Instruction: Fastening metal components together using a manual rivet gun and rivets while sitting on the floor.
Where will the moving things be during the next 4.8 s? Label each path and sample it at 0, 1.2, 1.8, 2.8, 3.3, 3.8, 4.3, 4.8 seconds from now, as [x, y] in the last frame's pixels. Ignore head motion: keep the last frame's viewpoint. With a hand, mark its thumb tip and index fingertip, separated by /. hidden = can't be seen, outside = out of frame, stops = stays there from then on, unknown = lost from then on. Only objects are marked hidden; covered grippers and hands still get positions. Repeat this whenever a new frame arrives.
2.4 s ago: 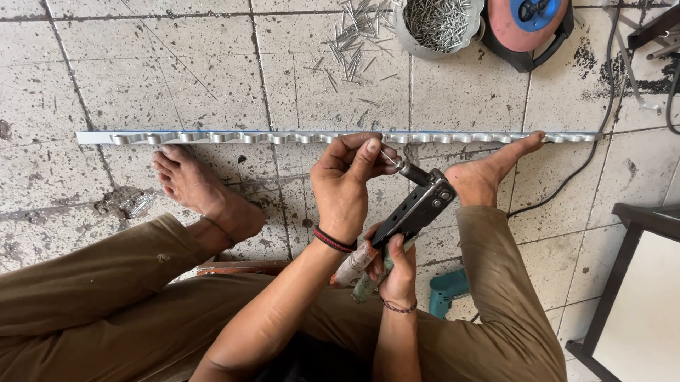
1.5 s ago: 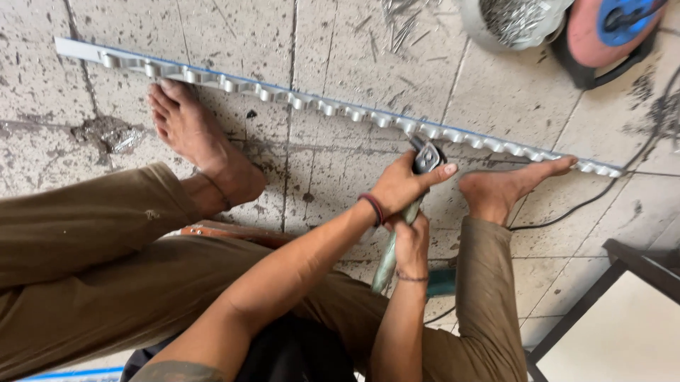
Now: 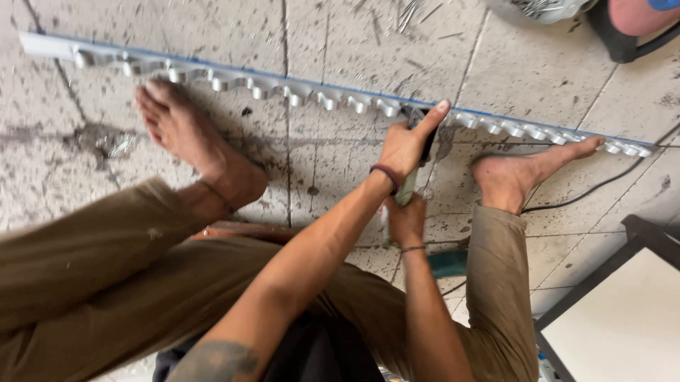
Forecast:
black hand rivet gun with taped handles: [412, 164] [413, 175] [448, 219] [465, 315] [474, 364] [496, 363] [443, 378] [471, 339]
handful of silver rivets: hidden hidden hidden hidden outside outside [586, 29] [391, 214]
left hand: [452, 114]/[435, 148] [447, 132]/[427, 158] [445, 115]/[441, 139] outside outside outside outside [402, 183]/[415, 194]
right hand: [394, 204]/[396, 207] [385, 207]/[384, 211] [413, 311]/[411, 295] outside/[664, 208] outside/[662, 213] outside/[678, 214] outside/[667, 223] [532, 220]/[637, 202]

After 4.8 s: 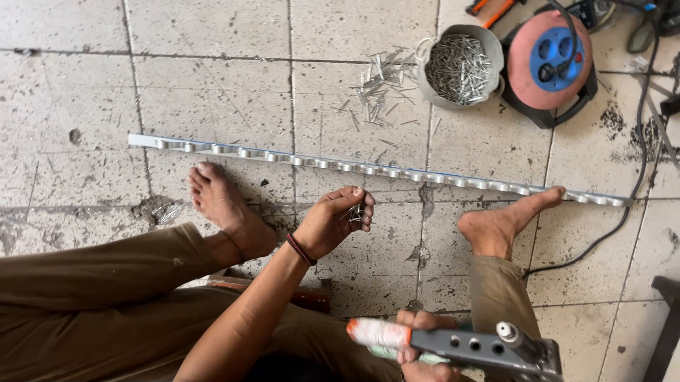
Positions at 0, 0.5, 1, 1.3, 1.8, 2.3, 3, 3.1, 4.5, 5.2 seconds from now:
black hand rivet gun with taped handles: [457, 346] [414, 266] [399, 265] [397, 269] [403, 271] [374, 236] [367, 250] [369, 253] [377, 216] [376, 205]
handful of silver rivets: [355, 213] [358, 208] [327, 205] [328, 210] hidden hidden [369, 200] [369, 194] [345, 198] hidden
left hand: [359, 188]/[371, 198] [361, 194]/[370, 192] [351, 210]/[363, 203] [352, 218]/[361, 213] [352, 225]/[363, 232] [351, 182]/[364, 182] [375, 185]/[387, 173] [371, 175]/[386, 170] [340, 173]/[344, 188] [371, 169]/[380, 175]
right hand: [480, 222]/[558, 196] [397, 280]/[389, 273] [394, 266]/[377, 274] [401, 265]/[375, 277] [403, 275]/[386, 279] [358, 251]/[367, 254] [341, 253]/[336, 270] [345, 256]/[340, 270] [361, 222]/[363, 222] [360, 204]/[368, 215]

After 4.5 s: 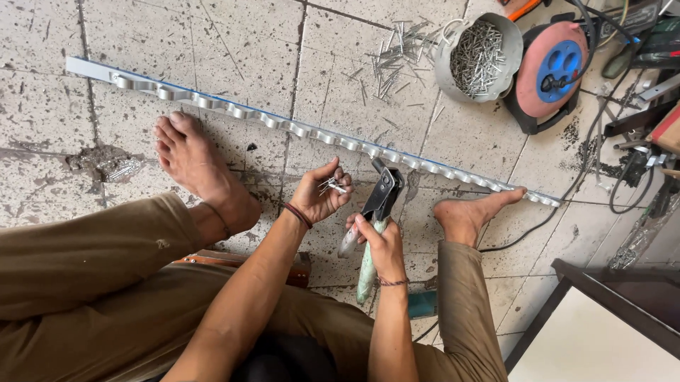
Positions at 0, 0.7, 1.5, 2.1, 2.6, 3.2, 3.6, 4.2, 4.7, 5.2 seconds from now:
black hand rivet gun with taped handles: [374, 212] [370, 198] [364, 192] [371, 195] [366, 195] [371, 201] [383, 205] [409, 251] [421, 285] [399, 262]
handful of silver rivets: [335, 185] hidden hidden hidden hidden hidden hidden hidden [361, 182] [367, 199]
left hand: [332, 156]/[336, 174] [373, 160]/[376, 165] [387, 151]/[374, 172] [395, 146]/[379, 170] [391, 146]/[378, 172] [395, 151]/[383, 176] [390, 145]/[400, 170] [420, 204]/[424, 219] [364, 183]/[370, 171] [380, 182]/[383, 176]
right hand: [357, 218]/[355, 215] [353, 195]/[358, 205] [355, 219]/[357, 221] [357, 228]/[365, 239] [351, 224]/[352, 227] [350, 221]/[350, 228] [360, 230]/[361, 233] [383, 267]/[385, 267] [418, 297]/[402, 274] [392, 270]/[376, 259]

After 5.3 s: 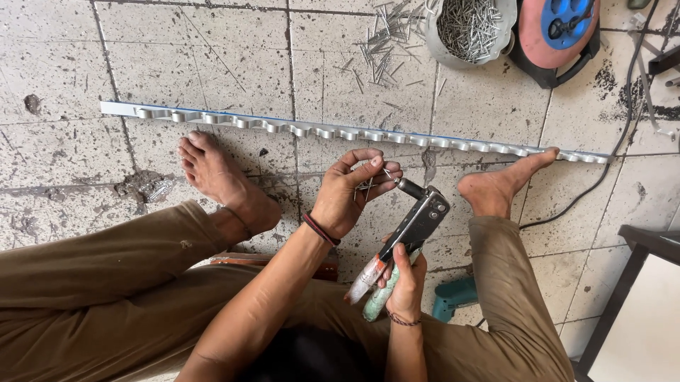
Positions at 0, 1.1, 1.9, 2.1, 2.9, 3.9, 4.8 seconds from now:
black hand rivet gun with taped handles: [407, 240] [408, 240] [388, 219] [382, 215] [352, 187] [358, 180] [357, 169]
left hand: [375, 163]/[377, 157] [383, 169]/[382, 163] [378, 138]/[388, 141] [375, 153]/[393, 156] [329, 143]/[333, 125] [372, 142]/[370, 152] [359, 116]/[369, 148]
right hand: [400, 247]/[384, 239] [406, 244]/[389, 239] [372, 252]/[395, 222] [363, 228]/[367, 227] [337, 194]/[347, 194] [346, 194]/[349, 192] [345, 204]/[352, 210]

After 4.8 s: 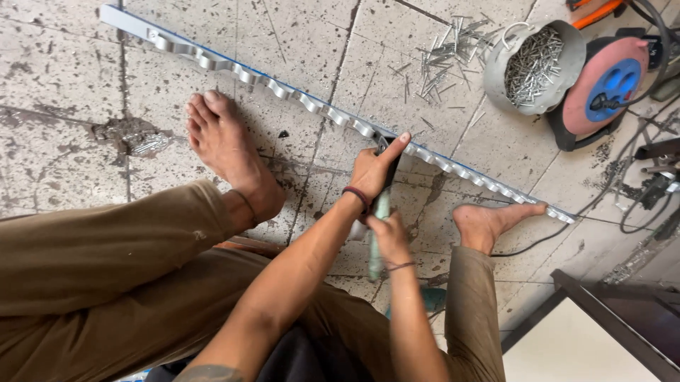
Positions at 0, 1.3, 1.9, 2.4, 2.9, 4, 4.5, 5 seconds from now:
black hand rivet gun with taped handles: [382, 189] [400, 193] [379, 188] [420, 224] [440, 320] [379, 223] [392, 217] [368, 201]
left hand: [406, 139]/[396, 167] [404, 142]/[389, 173] [409, 137]/[391, 161] [437, 152]/[425, 181] [391, 175]/[398, 167] [377, 174]/[381, 167] [386, 167]/[397, 168] [347, 141]/[358, 149]
right hand: [361, 223]/[364, 227] [392, 237]/[392, 230] [360, 209]/[362, 206] [391, 275]/[385, 269] [460, 338]/[444, 279] [367, 247]/[376, 237] [376, 251]/[390, 227] [350, 218]/[355, 203]

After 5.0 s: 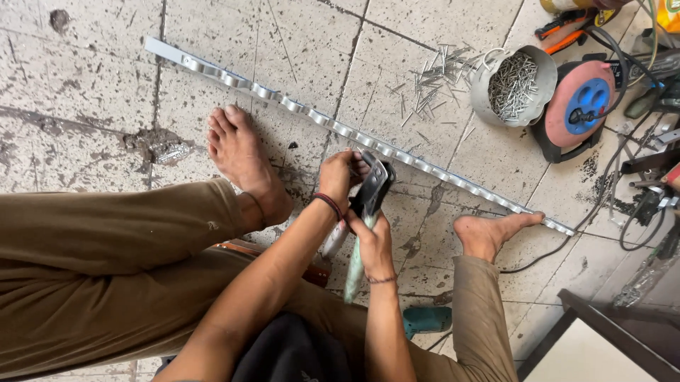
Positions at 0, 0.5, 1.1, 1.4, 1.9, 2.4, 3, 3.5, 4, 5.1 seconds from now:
black hand rivet gun with taped handles: [367, 204] [362, 184] [359, 180] [362, 181] [359, 179] [351, 178] [350, 181] [358, 169] [354, 173] [470, 320]
left hand: [349, 151]/[358, 158] [352, 146]/[360, 153] [359, 145]/[367, 157] [362, 144]/[368, 157] [366, 134]/[366, 151] [368, 132]/[360, 159] [367, 128]/[356, 149] [376, 127]/[366, 157] [381, 115]/[368, 146] [390, 177]/[387, 164]
right hand: [350, 217]/[356, 207] [342, 182]/[350, 179] [339, 181]/[355, 177] [345, 184]/[349, 180] [341, 182]/[346, 181] [333, 199]/[334, 202] [338, 198]/[344, 203] [330, 206]/[336, 209] [329, 204]/[334, 200] [460, 349]/[452, 317]

